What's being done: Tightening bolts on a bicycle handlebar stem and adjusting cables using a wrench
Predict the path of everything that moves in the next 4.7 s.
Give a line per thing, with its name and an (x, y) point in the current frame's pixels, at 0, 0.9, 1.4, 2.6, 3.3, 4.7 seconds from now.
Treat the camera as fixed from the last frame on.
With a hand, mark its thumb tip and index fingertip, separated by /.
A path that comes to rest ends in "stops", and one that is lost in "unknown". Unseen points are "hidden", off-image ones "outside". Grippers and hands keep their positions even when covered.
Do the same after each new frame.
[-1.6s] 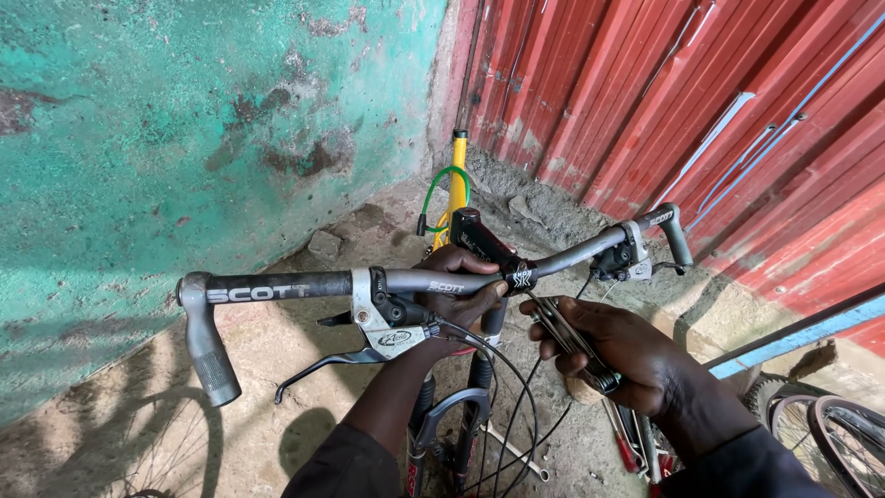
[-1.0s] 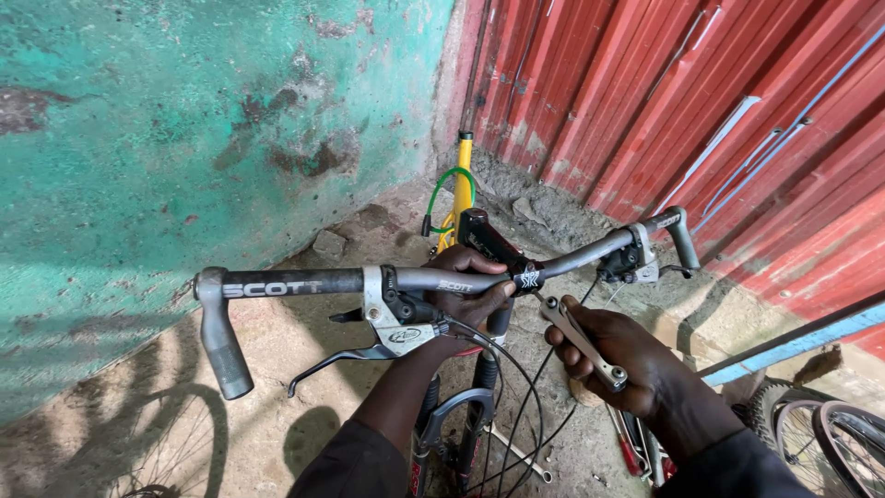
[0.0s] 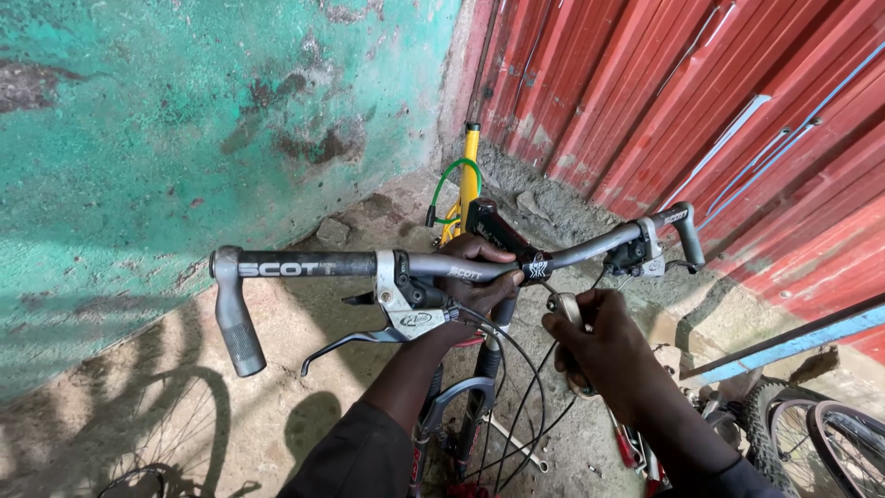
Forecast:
folding hex key multi-tool: (567, 315) (567, 318) (571, 338) (568, 300) (571, 342) (550, 265)
right hand: (546, 324)/(574, 313) (558, 294)/(562, 307) (556, 277)/(541, 321) (555, 307)/(558, 307) (551, 288)/(540, 291) (552, 277)/(552, 288)

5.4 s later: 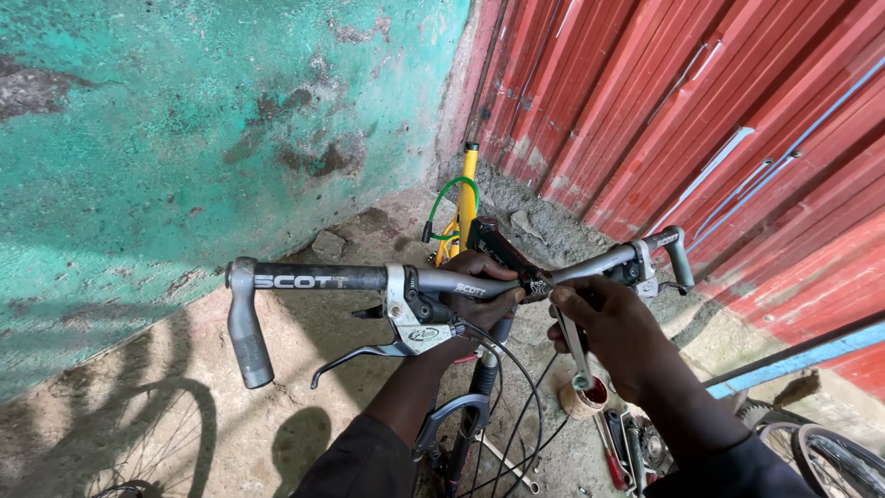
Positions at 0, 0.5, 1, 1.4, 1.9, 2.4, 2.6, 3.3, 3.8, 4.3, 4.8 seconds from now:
folding hex key multi-tool: (571, 336) (571, 299) (603, 314) (571, 295) (567, 302) (597, 315) (573, 297) (580, 326) (568, 332) (574, 327) (562, 319)
right hand: (553, 291)/(551, 297) (539, 296)/(550, 302) (569, 266)/(559, 322) (566, 313)/(579, 292) (546, 309)/(575, 297) (564, 279)/(552, 316) (553, 306)/(581, 283) (576, 279)/(537, 312) (568, 284)/(549, 298) (556, 328)/(558, 336) (554, 322)/(560, 322)

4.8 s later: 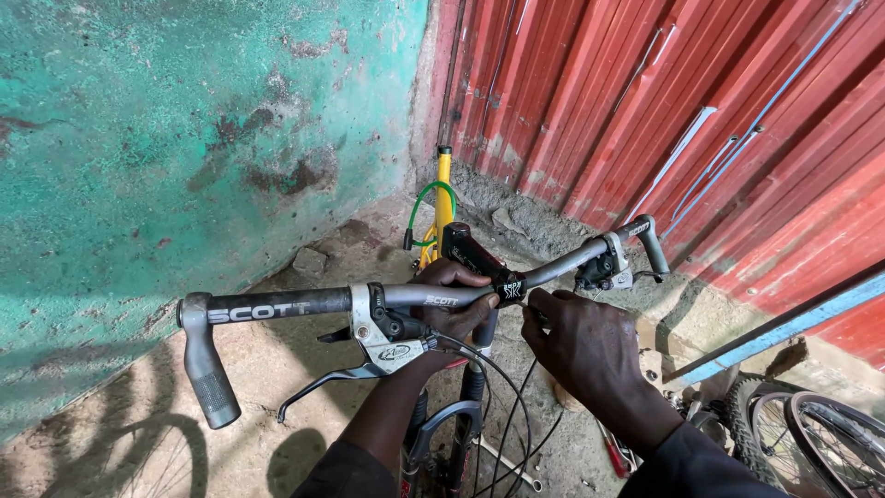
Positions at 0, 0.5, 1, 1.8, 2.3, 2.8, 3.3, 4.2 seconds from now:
folding hex key multi-tool: (539, 318) (533, 307) (535, 354) (538, 317) (562, 346) (548, 323) (554, 354) (560, 351)
right hand: (531, 323)/(537, 322) (518, 311)/(535, 323) (519, 301)/(519, 316) (532, 344)/(533, 340) (546, 305)/(540, 330) (535, 345)/(554, 318) (546, 302)/(512, 327) (535, 286)/(541, 338)

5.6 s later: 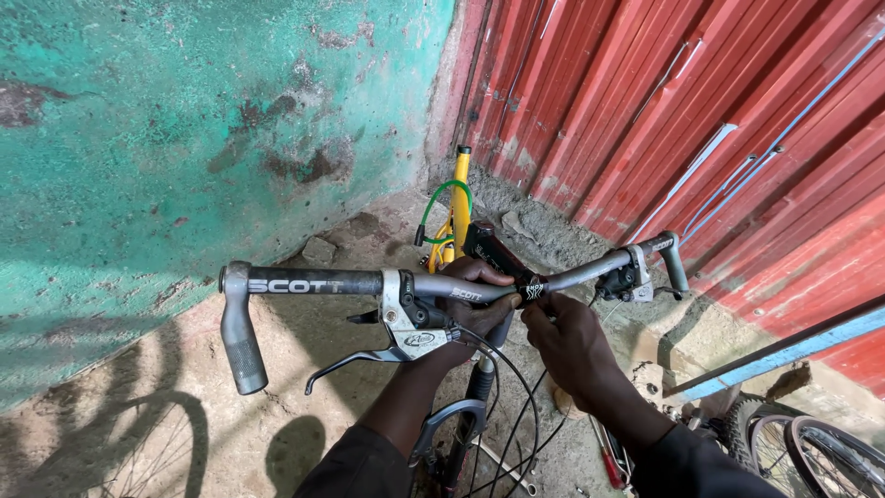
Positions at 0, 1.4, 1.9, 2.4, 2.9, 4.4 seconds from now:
folding hex key multi-tool: (545, 313) (595, 297) hidden hidden hidden (601, 295)
yellow Scott bicycle with silver handlebar: (528, 288) (529, 286) (585, 292) (627, 287) (639, 293) (572, 281)
left hand: (515, 289)/(506, 277) (468, 302)/(444, 303) (496, 346)/(493, 326) (559, 350)/(541, 322) (565, 352)/(554, 326) (394, 215)/(357, 241)
right hand: (528, 310)/(523, 325) (566, 289)/(560, 269) (618, 260)/(597, 274) (644, 264)/(625, 276) (660, 265)/(634, 282) (566, 299)/(572, 270)

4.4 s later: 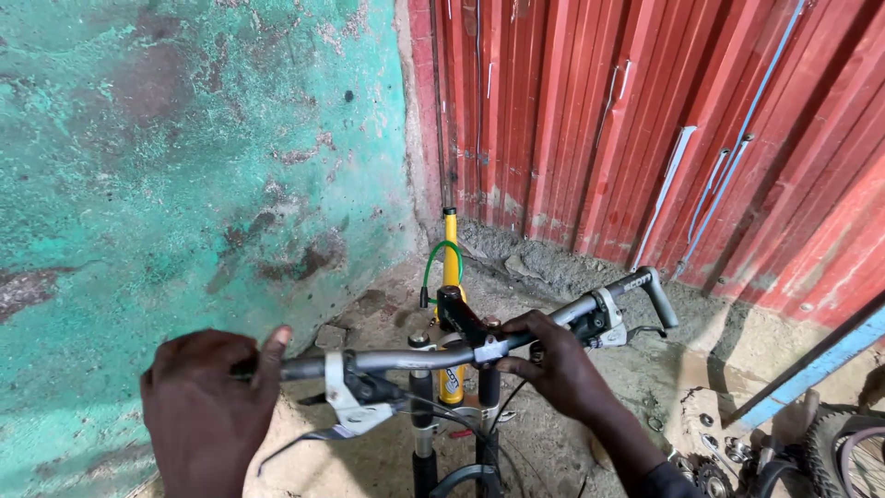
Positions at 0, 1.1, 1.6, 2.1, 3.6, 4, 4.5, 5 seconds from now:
folding hex key multi-tool: (534, 354) (542, 353) (511, 347) (611, 355) (540, 374) (541, 374) (543, 375) (525, 395)
yellow Scott bicycle with silver handlebar: (487, 351) (512, 344) (488, 349) (510, 347) (529, 350) (526, 353) (513, 352) (515, 354)
left hand: (281, 335)/(258, 364) (447, 399)/(439, 379) (458, 366)/(458, 357) (492, 360)/(481, 356) (516, 363)/(505, 359) (514, 367)/(505, 364) (495, 360)/(492, 365) (492, 363)/(487, 364)
right hand: (497, 366)/(501, 333) (511, 348)/(514, 322) (480, 357)/(493, 327) (625, 273)/(634, 293) (533, 381)/(549, 395) (541, 393)/(567, 404) (523, 367)/(525, 402) (518, 371)/(508, 399)

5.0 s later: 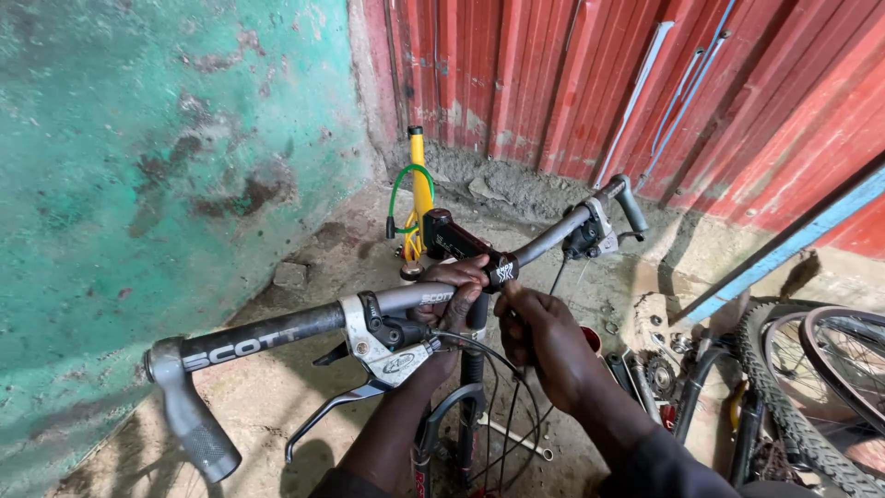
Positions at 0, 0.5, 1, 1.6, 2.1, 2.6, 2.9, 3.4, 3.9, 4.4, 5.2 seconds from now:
folding hex key multi-tool: (514, 311) (525, 298) (525, 311) (525, 328) (515, 312) (539, 309) (515, 296) (506, 314) (497, 330) (515, 304) (521, 289)
yellow Scott bicycle with silver handlebar: (501, 270) (492, 270) (486, 270) (484, 266) (483, 267) (480, 270) (476, 271) stops
left hand: (476, 281)/(471, 283) (468, 282)/(459, 283) (468, 284)/(461, 283) (469, 282)/(463, 287) (469, 278)/(463, 279) (451, 281)/(451, 283) (457, 259)/(450, 284) (450, 276)/(444, 283) (444, 273)/(441, 292) (460, 291)/(443, 253) (480, 294)/(456, 247)
right hand: (506, 287)/(497, 317) (512, 298)/(527, 316) (518, 301)/(543, 311) (505, 273)/(503, 303) (514, 286)/(498, 292) (522, 307)/(527, 312) (510, 309)/(523, 298) (498, 302)/(524, 302) (487, 288)/(482, 303) (498, 300)/(489, 324) (504, 284)/(507, 301)

